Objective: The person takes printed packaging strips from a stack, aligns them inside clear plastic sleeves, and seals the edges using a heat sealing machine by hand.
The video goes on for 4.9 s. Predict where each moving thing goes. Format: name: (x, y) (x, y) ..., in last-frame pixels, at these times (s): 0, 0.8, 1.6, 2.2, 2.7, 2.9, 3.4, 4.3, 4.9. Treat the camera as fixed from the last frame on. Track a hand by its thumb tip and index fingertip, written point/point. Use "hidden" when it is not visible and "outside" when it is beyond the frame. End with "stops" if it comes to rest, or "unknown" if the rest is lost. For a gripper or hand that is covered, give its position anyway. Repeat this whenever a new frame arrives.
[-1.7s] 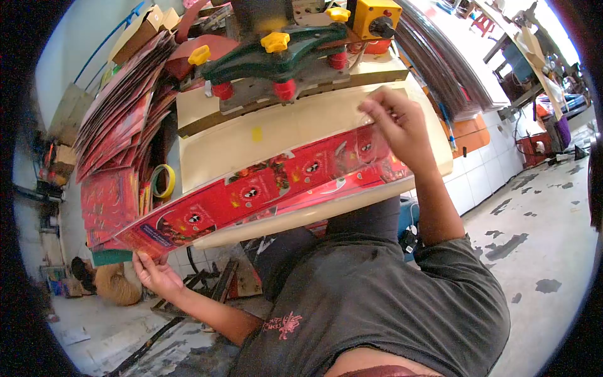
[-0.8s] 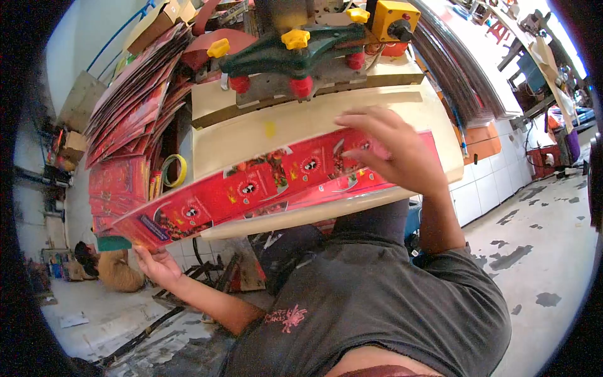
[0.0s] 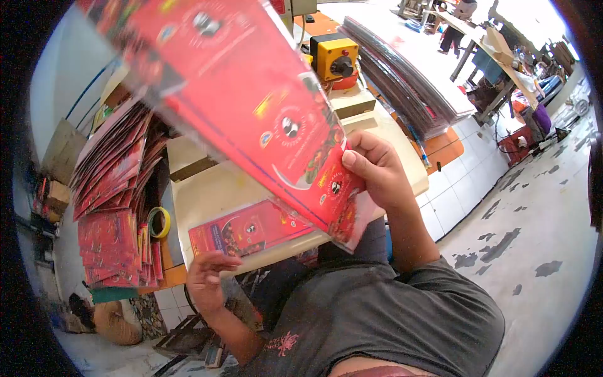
red printed strip in clear sleeve: (221, 71) (322, 159) (278, 171) (277, 162) (272, 169) (277, 180) (282, 166) (273, 165) (270, 167)
left hand: (218, 280)/(214, 251) (215, 246)/(205, 225) (181, 215)/(178, 208) (168, 212)/(169, 209) (159, 210)/(161, 211) (166, 221)/(169, 221) (185, 196)/(182, 189) stops
right hand: (342, 154)/(335, 154) (374, 142)/(366, 127) (387, 135)/(385, 132) (387, 132)/(385, 132) (393, 128)/(390, 131) (393, 137)/(391, 142) (367, 130)/(365, 122) stops

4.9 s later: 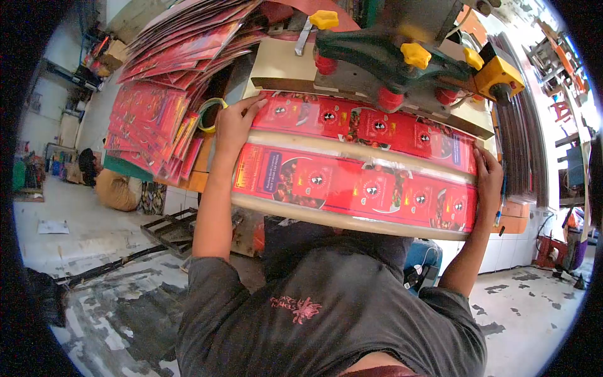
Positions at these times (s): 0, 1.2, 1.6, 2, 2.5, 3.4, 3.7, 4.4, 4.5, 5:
left hand: (263, 102)/(260, 96) (262, 102)/(259, 95) (257, 118)/(256, 110) (257, 118)/(255, 111) (256, 117)/(255, 109) (256, 117)/(255, 109) (256, 117)/(255, 108) (259, 114)/(257, 104) stops
right hand: (477, 151)/(477, 145) (478, 153)/(478, 147) (477, 164)/(475, 154) (477, 163)/(475, 153) (480, 165)/(478, 155) (479, 164)/(477, 154) (479, 164)/(477, 154) (477, 158)/(477, 148) stops

